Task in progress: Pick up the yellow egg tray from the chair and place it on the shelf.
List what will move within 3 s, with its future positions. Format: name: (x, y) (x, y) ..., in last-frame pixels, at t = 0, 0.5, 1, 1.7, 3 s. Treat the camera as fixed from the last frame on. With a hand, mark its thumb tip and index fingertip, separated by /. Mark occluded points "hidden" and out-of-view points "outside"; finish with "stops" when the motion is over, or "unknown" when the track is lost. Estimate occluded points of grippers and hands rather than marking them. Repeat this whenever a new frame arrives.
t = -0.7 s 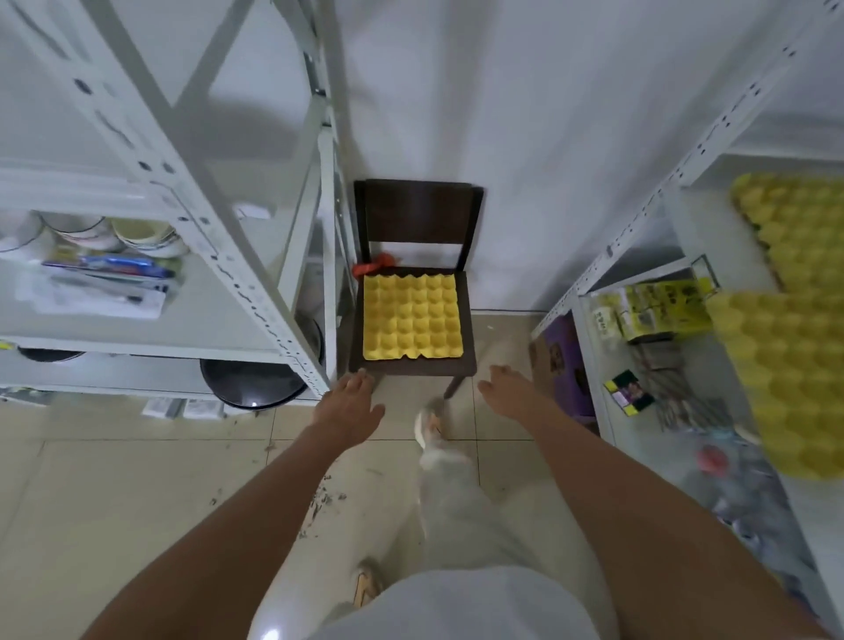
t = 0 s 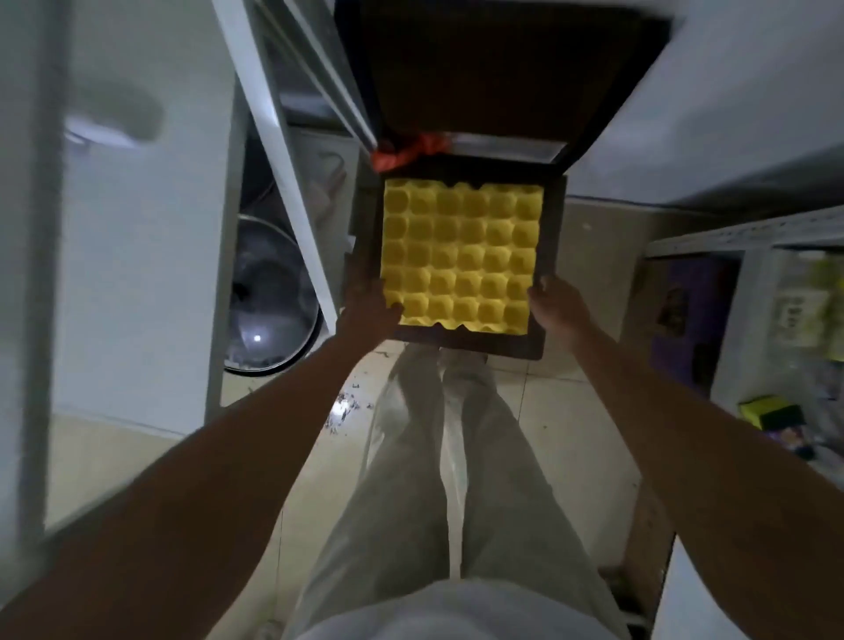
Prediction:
yellow egg tray: (460, 256) (457, 258) (602, 345) outside outside
left hand: (396, 304)/(381, 282) (394, 261)/(388, 254) (502, 262)/(500, 260) outside outside
right hand: (531, 287)/(534, 294) (525, 281)/(523, 282) (657, 423)/(656, 419) outside outside

